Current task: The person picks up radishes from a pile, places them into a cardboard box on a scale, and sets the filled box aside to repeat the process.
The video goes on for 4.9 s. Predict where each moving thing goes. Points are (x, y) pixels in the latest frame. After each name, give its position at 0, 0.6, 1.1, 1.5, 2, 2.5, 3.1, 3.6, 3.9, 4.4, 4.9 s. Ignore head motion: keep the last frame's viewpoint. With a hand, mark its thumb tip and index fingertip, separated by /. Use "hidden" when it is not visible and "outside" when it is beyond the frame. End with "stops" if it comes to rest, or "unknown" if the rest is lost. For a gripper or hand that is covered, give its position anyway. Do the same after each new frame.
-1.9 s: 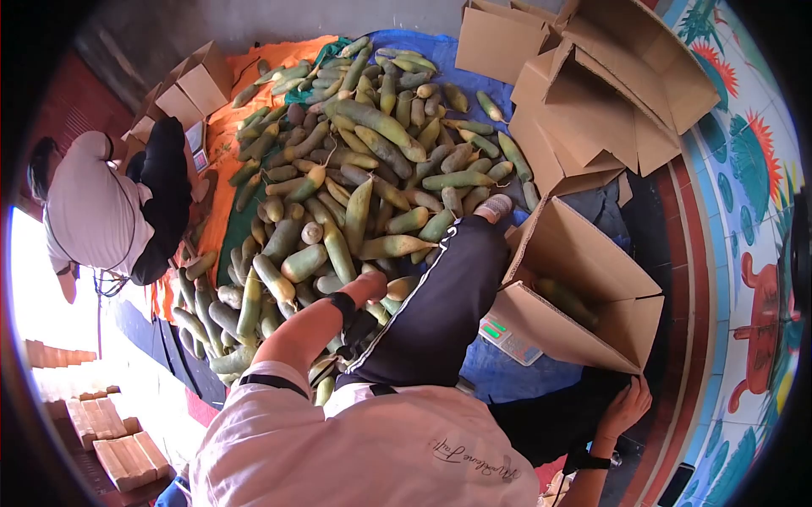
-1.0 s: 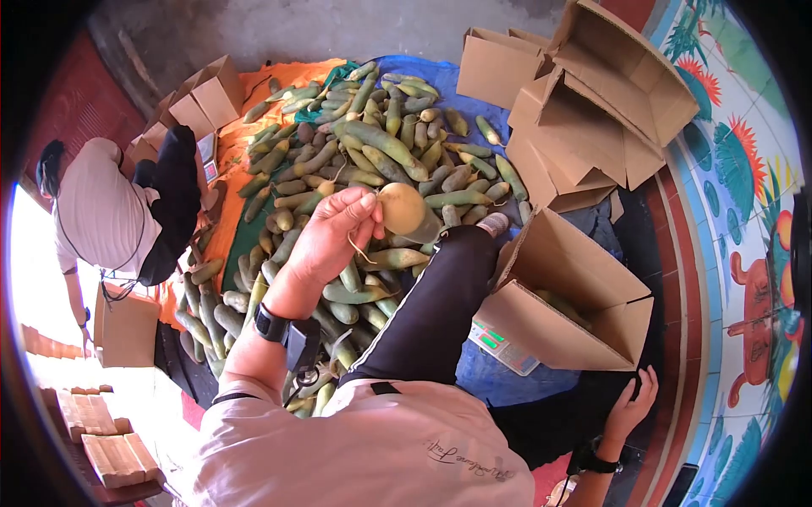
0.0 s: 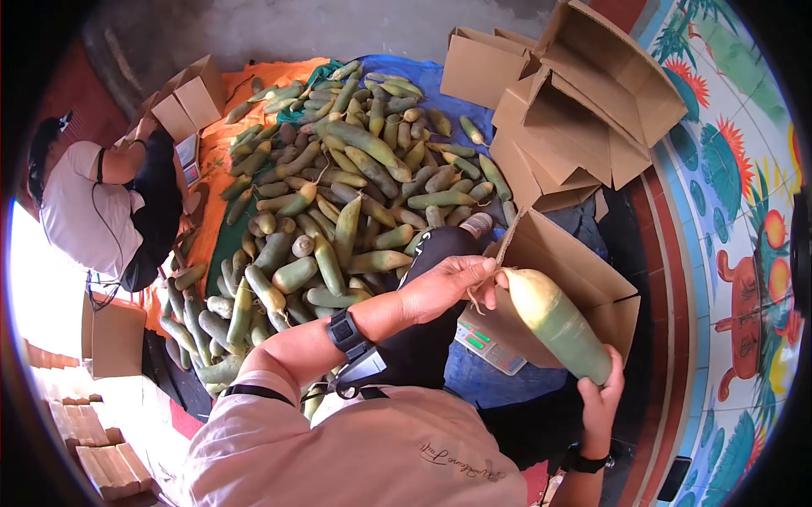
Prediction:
plump green radish with thin root: (558, 324) (593, 316) hidden hidden hidden hidden hidden hidden hidden hidden hidden
slender green radish: (329, 266) (329, 266) (329, 266) (329, 266) (327, 259) (336, 259) (491, 351) (589, 306) (571, 302) (551, 313) (551, 313)
left hand: (489, 263)/(501, 289) (491, 322)/(511, 289) (486, 316)/(508, 289) (437, 267)/(446, 247) (347, 283)/(325, 255) (341, 271)/(339, 252) (477, 343)/(505, 324) (367, 275)/(369, 267) (351, 304)/(352, 285) (345, 300)/(347, 291) (352, 314)/(340, 291)
right hand: (581, 378)/(601, 346) (607, 325)/(626, 309) (588, 308)/(592, 309) (569, 344)/(577, 327) (564, 341)/(577, 323) (564, 341)/(576, 324) (513, 365)/(537, 326) (595, 325)/(615, 314) (588, 319)/(593, 316) stops

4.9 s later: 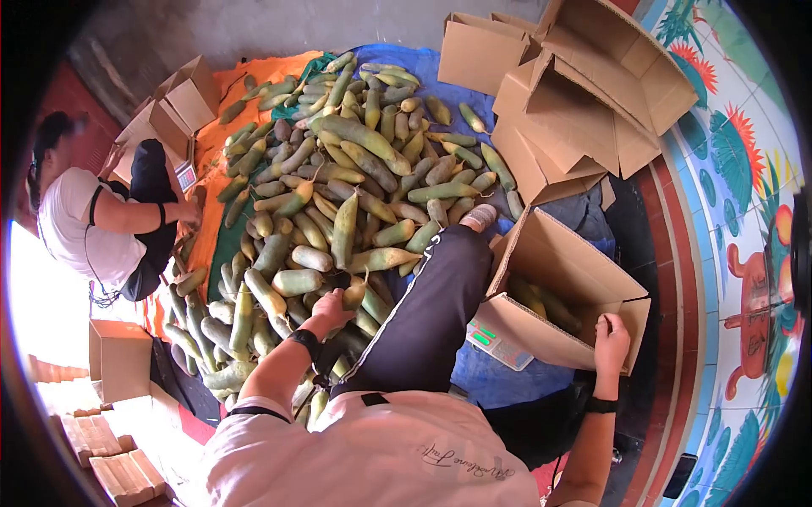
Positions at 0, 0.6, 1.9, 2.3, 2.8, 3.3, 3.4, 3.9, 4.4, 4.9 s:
green radish with pale yellow tip: (346, 299) (407, 272) (626, 367) (643, 334) (580, 312) hidden hidden hidden hidden hidden
left hand: (353, 316)/(340, 292) (403, 284)/(403, 231) (509, 323)/(541, 295) (491, 314)/(517, 290) (490, 318)/(517, 292) (491, 317)/(518, 293) (491, 317)/(517, 294) (424, 284)/(434, 257) (352, 319)/(351, 301) (381, 334)/(396, 312)
right hand: (602, 319)/(604, 318) (602, 323)/(607, 314) (682, 363)/(663, 371) (697, 339)/(676, 353) (603, 302)/(598, 317) (601, 319)/(602, 330) (599, 324)/(599, 335) (597, 328)/(593, 333) (602, 325)/(595, 331) (604, 326)/(595, 332)

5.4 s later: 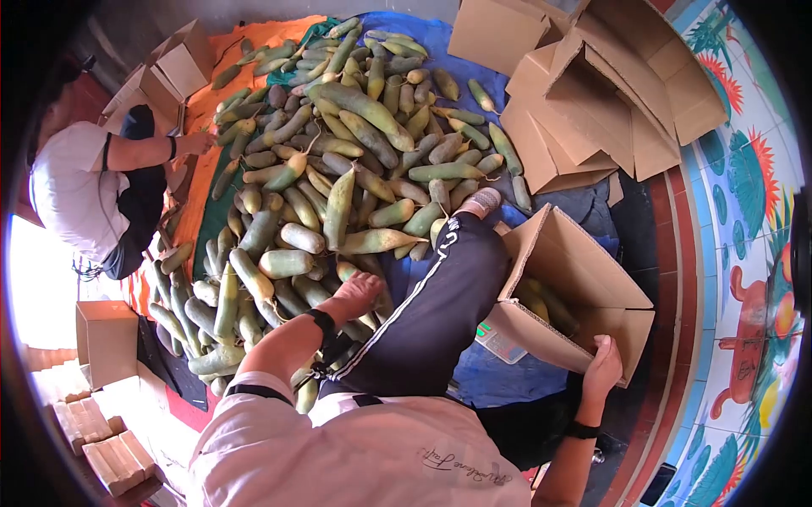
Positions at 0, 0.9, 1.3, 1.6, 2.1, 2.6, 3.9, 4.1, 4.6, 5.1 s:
long green radish with yellow tip: (362, 286) (409, 257) (511, 352) (583, 327) (589, 318) (555, 313) hidden hidden hidden hidden
fat green and yellow radish: hidden hidden hidden hidden hidden hidden (314, 230) (355, 208) (476, 318) (607, 323)
left hand: (377, 303)/(380, 286) (329, 223)/(355, 199) (478, 309)/(497, 284) (448, 288)/(461, 266) (359, 311)/(355, 297) (339, 326)/(348, 304) (283, 242)/(281, 221) (292, 237)/(302, 203) (441, 318)/(461, 280) (494, 302)/(515, 283)
right hand: (609, 339)/(598, 342) (583, 360)/(597, 340) (515, 395)/(551, 350) (587, 380)/(611, 351) (603, 334)/(613, 323) (597, 327)/(601, 322) (595, 330)/(596, 325) (594, 335)/(601, 325) (512, 390)/(542, 356) (669, 351)/(664, 360)

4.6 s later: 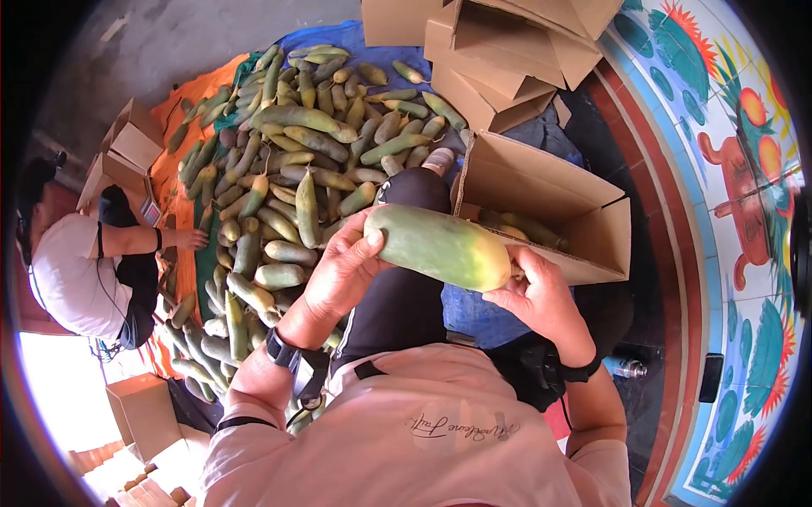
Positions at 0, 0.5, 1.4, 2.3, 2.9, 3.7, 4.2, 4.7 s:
fat green and yellow radish: (438, 247) (555, 202) (513, 218) (517, 217) (517, 217) (517, 217) hidden hidden
stout pale green radish with long root: (280, 275) (280, 275) (280, 275) (280, 273) (308, 222) (454, 247) (486, 225) (521, 208)
left hand: (376, 233)/(394, 205) (417, 205)/(440, 190) (306, 296)/(300, 286) (292, 279)/(289, 262) (272, 228)/(272, 217) (383, 205)/(411, 203) (394, 207)/(415, 211) (352, 215)/(371, 221)
right hand: (486, 296)/(502, 253) (625, 198)/(628, 213) (567, 221)/(570, 224) (576, 226)/(579, 234) (574, 224)/(575, 222) (482, 282)/(489, 228) (521, 251)/(511, 224) (545, 244)/(555, 200)

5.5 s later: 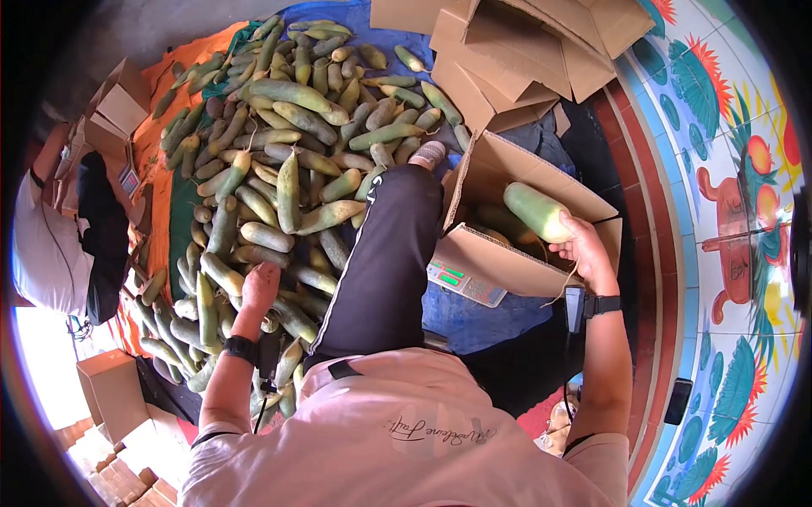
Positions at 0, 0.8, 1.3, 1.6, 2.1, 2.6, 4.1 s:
stout pale green radish with long root: (539, 212) (509, 227) stops
pale green radish with cream end: (223, 275) (223, 275) (223, 275) (223, 275) (213, 274) (281, 211) hidden
left hand: (277, 269)/(277, 270) (282, 315)/(278, 300) (271, 302)/(267, 285) (256, 296)/(241, 277) (235, 285)/(227, 272) (245, 224)/(258, 204) (274, 307)/(269, 290)
right hand: (562, 212)/(554, 220) (552, 244)/(551, 241) (553, 244)/(549, 244) (553, 243)/(549, 244) (553, 242)/(548, 245) (541, 248)/(544, 233) (560, 237)/(561, 232)

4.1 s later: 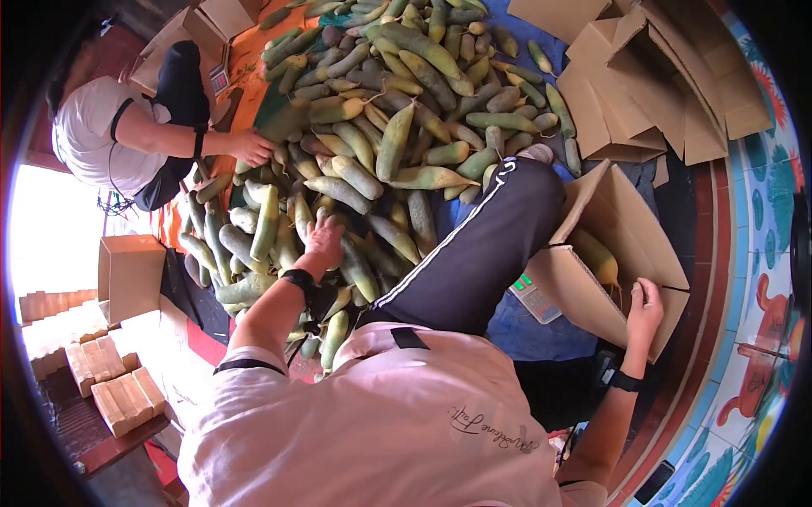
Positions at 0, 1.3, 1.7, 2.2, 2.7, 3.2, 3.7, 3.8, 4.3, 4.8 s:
long dusty dark green radish: hidden hidden hidden hidden hidden (360, 202) (435, 128) (478, 153) (571, 279) (648, 284)
left hand: (340, 248)/(341, 230) (355, 261)/(369, 249) (343, 203)/(357, 187) (378, 241)/(393, 225) (393, 266)/(400, 261) (375, 202)/(363, 187) (373, 110)/(380, 104) (409, 119)/(419, 114) (532, 212)/(541, 220) (420, 187)/(425, 195)
right hand: (639, 285)/(641, 281) (641, 284)/(640, 282) (641, 284)/(641, 281) (642, 284)/(641, 281) (642, 284)/(641, 282) (642, 284)/(642, 282) (645, 284)/(650, 274) (636, 291)/(651, 273) (584, 332)/(620, 298) (653, 312)/(670, 300)

